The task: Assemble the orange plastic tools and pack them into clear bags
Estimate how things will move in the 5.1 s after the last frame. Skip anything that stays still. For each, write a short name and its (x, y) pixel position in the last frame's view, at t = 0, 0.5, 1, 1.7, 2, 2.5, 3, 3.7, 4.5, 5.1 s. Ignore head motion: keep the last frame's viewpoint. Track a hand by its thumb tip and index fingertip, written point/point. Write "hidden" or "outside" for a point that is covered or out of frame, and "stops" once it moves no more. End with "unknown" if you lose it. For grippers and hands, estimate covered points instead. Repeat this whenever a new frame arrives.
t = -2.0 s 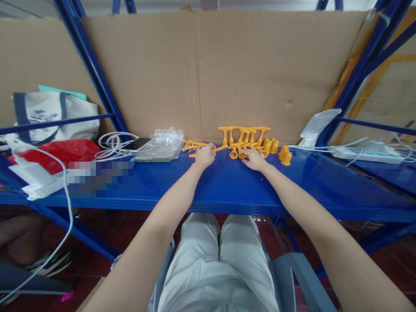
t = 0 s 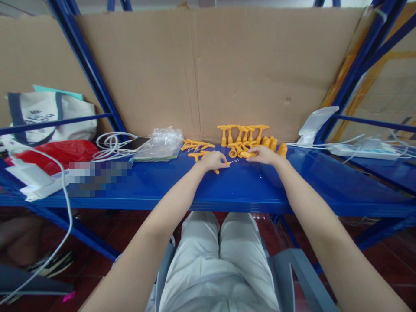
orange T-handle corkscrew: (218, 166) (218, 165) (219, 158) (219, 154) (219, 154) (219, 154) (218, 153) (219, 153) (223, 145) hidden
orange plastic corkscrew sleeve: (247, 155) (243, 159) (236, 158) (235, 154) (236, 155) (236, 154) (235, 152) (236, 153) (238, 144) (231, 148)
left hand: (228, 164)/(225, 164) (226, 166)/(215, 166) (218, 161)/(218, 158) (217, 158)/(217, 153) (216, 158)/(218, 152) (217, 158)/(218, 152) (217, 158)/(218, 152) (217, 157)/(218, 151) (220, 148)/(215, 138) (205, 158)/(209, 152)
right hand: (247, 159)/(245, 156) (245, 162)/(244, 155) (235, 162)/(237, 158) (236, 155)/(241, 152) (237, 152)/(242, 157) (237, 148)/(241, 156) (237, 151)/(236, 150) (236, 149)/(239, 154) (240, 143)/(240, 140) (229, 147)/(225, 147)

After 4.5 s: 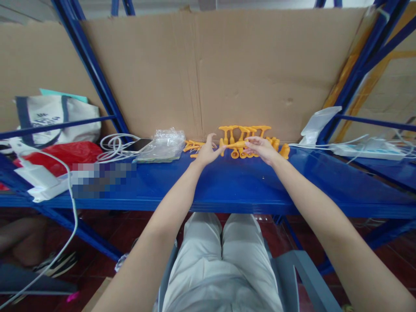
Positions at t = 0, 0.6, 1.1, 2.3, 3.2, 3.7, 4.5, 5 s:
orange plastic corkscrew sleeve: (240, 145) (233, 149) (228, 152) (228, 152) (228, 152) hidden hidden hidden
orange T-handle corkscrew: hidden (211, 157) (208, 151) (214, 162) (237, 167) (237, 161) (232, 157) (225, 153)
orange plastic corkscrew sleeve: (285, 152) (285, 152) (285, 152) (281, 153) (266, 151) (261, 151) (248, 154) (242, 154)
left hand: (222, 149)/(217, 139) (207, 158)/(211, 153) (205, 154)/(207, 144) (213, 161)/(220, 157) (228, 168)/(240, 163) (235, 164)/(233, 162) (228, 159)/(226, 156) (221, 154)/(224, 152)
right hand: (241, 144)/(242, 140) (231, 148)/(227, 148) (229, 153)/(225, 148) (274, 155)/(280, 152) (260, 154)/(260, 149) (259, 154)/(257, 148) (249, 157)/(242, 152) (239, 158)/(236, 148)

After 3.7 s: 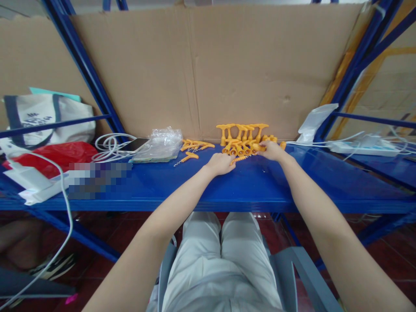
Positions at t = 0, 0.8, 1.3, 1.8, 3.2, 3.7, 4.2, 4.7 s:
orange T-handle corkscrew: (235, 159) (230, 155) (223, 152) (222, 151) (222, 151) (220, 142) hidden hidden
orange plastic corkscrew sleeve: (259, 149) (246, 153) (240, 152) (237, 151) (237, 151) (237, 141) (227, 147) (219, 153)
left hand: (233, 162)/(231, 161) (226, 158)/(225, 155) (219, 153)/(222, 151) (218, 153)/(219, 149) (218, 152)/(219, 148) (217, 150)/(212, 136) (198, 158)/(198, 150) (201, 156)/(202, 150)
right hand: (257, 152)/(255, 147) (247, 156)/(240, 151) (237, 157)/(234, 147) (236, 145)/(242, 151) (238, 144)/(242, 155) (235, 143)/(238, 140) (220, 146)/(217, 144) (218, 152)/(215, 147)

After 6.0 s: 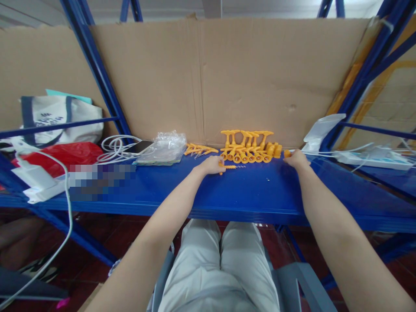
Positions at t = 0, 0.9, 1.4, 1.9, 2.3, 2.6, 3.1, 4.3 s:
orange T-handle corkscrew: (224, 166) (225, 160) (223, 158) (224, 157) (224, 157) (224, 157) (224, 157) (226, 154)
orange plastic corkscrew sleeve: (288, 153) (244, 158) (241, 158) (242, 157) (241, 156) (241, 155) (241, 156) (243, 152)
left hand: (222, 169)/(223, 167) (222, 164)/(224, 158) (220, 163)/(221, 156) (221, 163)/(223, 156) (221, 162)/(223, 156) (221, 161)/(223, 155) (222, 161)/(223, 155) (225, 160)/(225, 150)
right hand: (281, 157)/(283, 155) (244, 161)/(238, 156) (242, 161)/(240, 152) (241, 147)/(247, 162) (246, 152)/(246, 163) (244, 156)/(245, 156) (242, 157)/(242, 154) (244, 145)/(246, 153)

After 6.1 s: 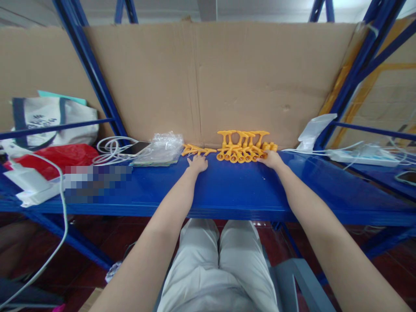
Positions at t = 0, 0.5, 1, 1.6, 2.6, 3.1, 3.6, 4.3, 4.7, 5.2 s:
orange T-handle corkscrew: (207, 152) (209, 152) (209, 158) (213, 157) (212, 153) (215, 155) (221, 162) (222, 166) (221, 158) (220, 158)
orange plastic corkscrew sleeve: hidden hidden hidden hidden hidden (277, 153) (277, 141) (251, 159) (236, 158) (237, 157)
left hand: (206, 160)/(206, 159) (202, 151)/(206, 151) (206, 143)/(208, 143) (216, 156)/(214, 150) (215, 155)/(212, 160) (218, 155)/(214, 160) (225, 166)/(220, 168) (225, 168)/(221, 170) (222, 160)/(221, 158) (222, 160)/(221, 156)

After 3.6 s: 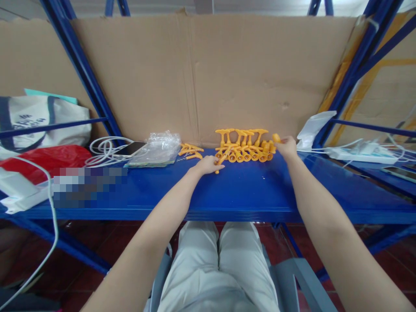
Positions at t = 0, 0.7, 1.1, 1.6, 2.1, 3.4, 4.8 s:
orange plastic corkscrew sleeve: (276, 140) (250, 158) (235, 157) (236, 156) (235, 156) (236, 157) (241, 156)
left hand: (224, 166)/(218, 168) (224, 168)/(220, 170) (221, 160)/(219, 157) (221, 160)/(220, 156) (221, 159)/(220, 156) (223, 158)/(220, 157) (230, 159)/(224, 159)
right hand: (272, 142)/(275, 138) (252, 161)/(248, 156) (235, 155)/(239, 157) (238, 158)/(241, 156) (236, 155)/(242, 156) (235, 155)/(243, 159) (244, 145)/(243, 153)

